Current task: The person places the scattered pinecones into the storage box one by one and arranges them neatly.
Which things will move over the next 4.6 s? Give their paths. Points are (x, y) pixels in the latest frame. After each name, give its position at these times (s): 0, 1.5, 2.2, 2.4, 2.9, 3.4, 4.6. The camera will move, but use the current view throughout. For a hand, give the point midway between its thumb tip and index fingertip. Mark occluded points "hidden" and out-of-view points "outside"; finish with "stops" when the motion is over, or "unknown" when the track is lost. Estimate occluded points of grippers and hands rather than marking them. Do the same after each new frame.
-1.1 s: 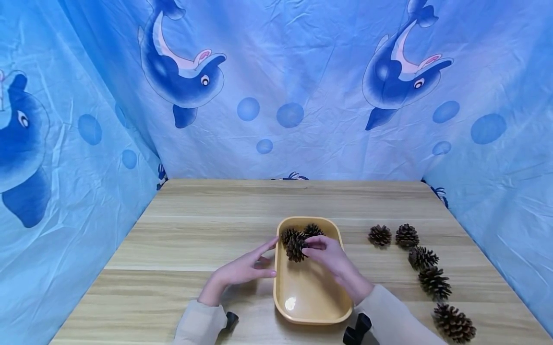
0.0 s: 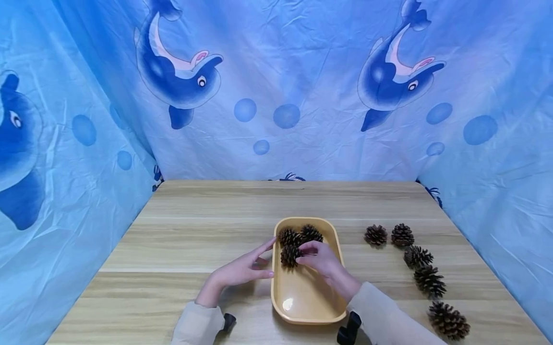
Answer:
right hand: (294, 261) (298, 249) (305, 251) (308, 252) (323, 248) (344, 242) (380, 233)

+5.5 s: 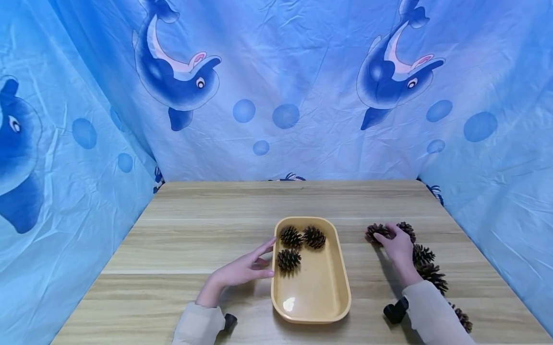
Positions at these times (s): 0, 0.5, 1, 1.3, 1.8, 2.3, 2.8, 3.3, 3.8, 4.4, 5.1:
reddish-brown pinecone: (377, 234) (375, 234) (374, 234) (373, 230) (363, 227) (348, 231) (328, 250) (316, 261) (299, 273) (289, 283) (289, 276)
right hand: (379, 231) (376, 232) (376, 233) (374, 229) (366, 224) (351, 228) (328, 247) (315, 259) (298, 273) (286, 284) (285, 277)

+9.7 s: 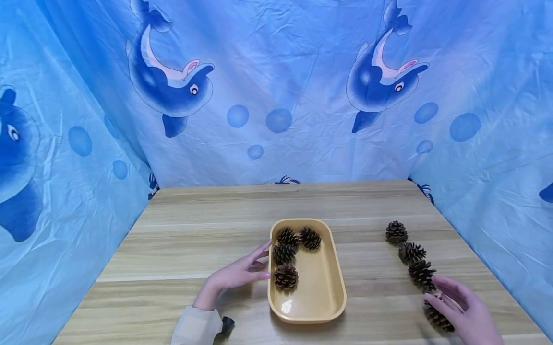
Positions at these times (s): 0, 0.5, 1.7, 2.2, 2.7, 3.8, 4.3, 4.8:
large long pinecone: (440, 314) (440, 314) hidden (437, 297) (409, 282) (356, 270) (337, 270) (316, 276)

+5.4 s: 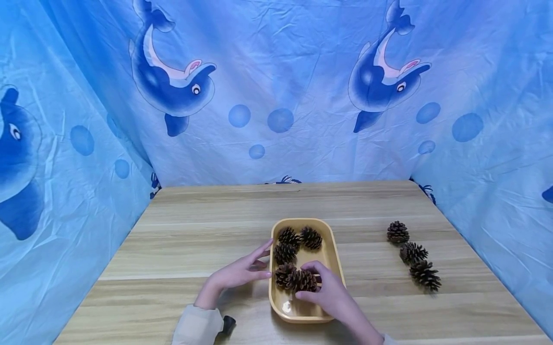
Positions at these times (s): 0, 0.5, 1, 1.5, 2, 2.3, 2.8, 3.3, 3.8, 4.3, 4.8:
large long pinecone: (302, 283) (296, 290) (292, 293) (291, 298) stops
right hand: (293, 286) (286, 294) (281, 299) (281, 300) (284, 296) (290, 285) (303, 248) (309, 230) (326, 226) (346, 229) (363, 238)

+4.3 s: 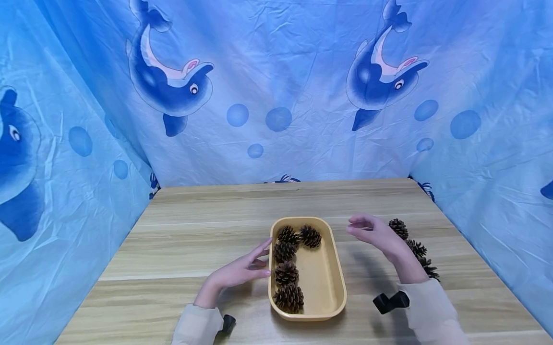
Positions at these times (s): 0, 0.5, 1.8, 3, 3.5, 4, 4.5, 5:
dark spiky pinecone: (429, 269) (429, 269) (429, 269) (429, 269) (425, 272) (429, 272) (419, 263) (391, 257)
right hand: (344, 226) (362, 235) (402, 248) (429, 267) (428, 270) (432, 269) (421, 262) (391, 253)

